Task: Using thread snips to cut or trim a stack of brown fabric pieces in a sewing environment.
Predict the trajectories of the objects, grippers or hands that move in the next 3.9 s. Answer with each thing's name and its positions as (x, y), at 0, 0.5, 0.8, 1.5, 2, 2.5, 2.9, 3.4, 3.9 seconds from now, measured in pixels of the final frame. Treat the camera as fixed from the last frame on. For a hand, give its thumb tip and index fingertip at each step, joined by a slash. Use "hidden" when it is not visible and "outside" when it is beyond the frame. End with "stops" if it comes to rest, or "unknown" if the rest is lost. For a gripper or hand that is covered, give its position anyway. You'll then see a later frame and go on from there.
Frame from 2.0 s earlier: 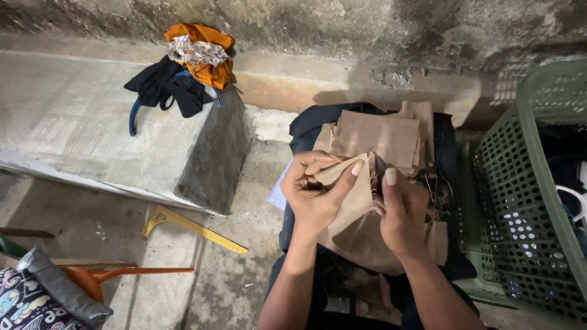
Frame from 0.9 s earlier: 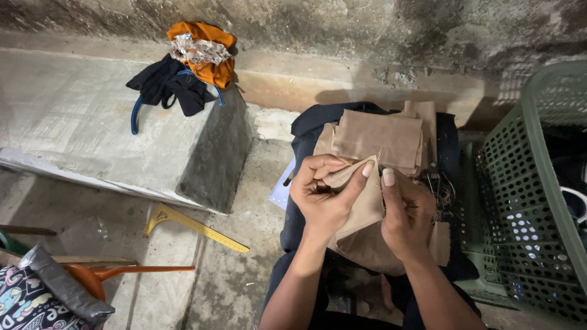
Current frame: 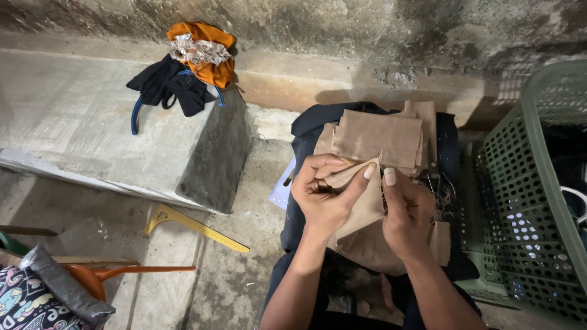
small brown fabric piece: (361, 198) (362, 198) (361, 198) (360, 196) (362, 174) (355, 186) (355, 169) stops
black thread snips: (383, 182) (383, 182) (383, 181) (386, 175) (405, 173) (394, 179) (385, 176) stops
left hand: (370, 170)/(343, 164) (372, 170)/(344, 163) (372, 170)/(345, 161) (367, 168)/(341, 160) (372, 171)/(349, 146) (367, 163)/(355, 150) stops
right hand: (389, 172)/(381, 209) (386, 170)/(383, 209) (387, 172)/(383, 210) (387, 175)/(382, 201) (385, 167)/(391, 193) (404, 162)/(379, 191) (392, 164)/(375, 187) (392, 164)/(377, 194) (392, 163)/(384, 204)

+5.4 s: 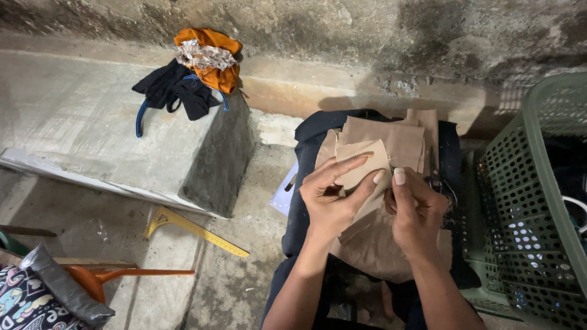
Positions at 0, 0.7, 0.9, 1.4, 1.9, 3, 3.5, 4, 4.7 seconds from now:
black thread snips: (393, 182) (393, 181) (392, 181) (393, 180) (393, 180) (394, 181) (407, 176) (417, 172) (387, 178)
left hand: (378, 176)/(363, 160) (380, 175)/(364, 156) (378, 175)/(363, 159) (379, 176)/(364, 159) (379, 174)/(364, 157) (382, 178)/(368, 159) (387, 180)/(376, 161) (376, 179)/(363, 158) (370, 174)/(346, 147)
right hand: (400, 172)/(385, 203) (399, 171)/(384, 205) (399, 172)/(383, 203) (401, 169)/(383, 202) (403, 171)/(381, 199) (401, 171)/(385, 205) (387, 172)/(387, 187) (403, 162)/(391, 174) (395, 168)/(381, 197)

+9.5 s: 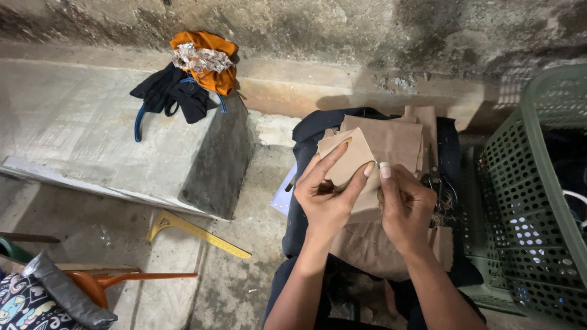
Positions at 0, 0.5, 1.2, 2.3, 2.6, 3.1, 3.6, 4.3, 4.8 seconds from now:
black thread snips: (380, 176) (382, 174) (381, 175) (381, 174) (385, 178) (404, 175) (390, 179) (378, 177) (380, 177)
left hand: (371, 167)/(344, 142) (373, 170)/(346, 145) (373, 169)/(346, 144) (371, 170)/(345, 144) (370, 169)/(345, 144) (376, 179)/(360, 147) (364, 174)/(341, 144) (370, 170)/(342, 140) (370, 172)/(343, 143)
right hand: (384, 164)/(376, 198) (388, 164)/(376, 198) (387, 164)/(377, 198) (388, 162)/(380, 199) (397, 166)/(378, 195) (381, 170)/(382, 181) (402, 165)/(372, 178) (382, 165)/(382, 203) (383, 163)/(380, 201)

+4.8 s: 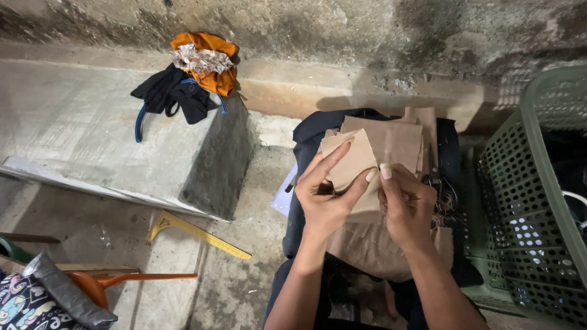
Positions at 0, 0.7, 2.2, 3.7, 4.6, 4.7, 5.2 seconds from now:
left hand: (372, 172)/(345, 143) (365, 170)/(339, 138) (363, 174)/(324, 131) stops
right hand: (384, 163)/(381, 201) (375, 173)/(374, 183) (384, 165)/(378, 200) (384, 166)/(375, 200) (383, 166)/(377, 201) stops

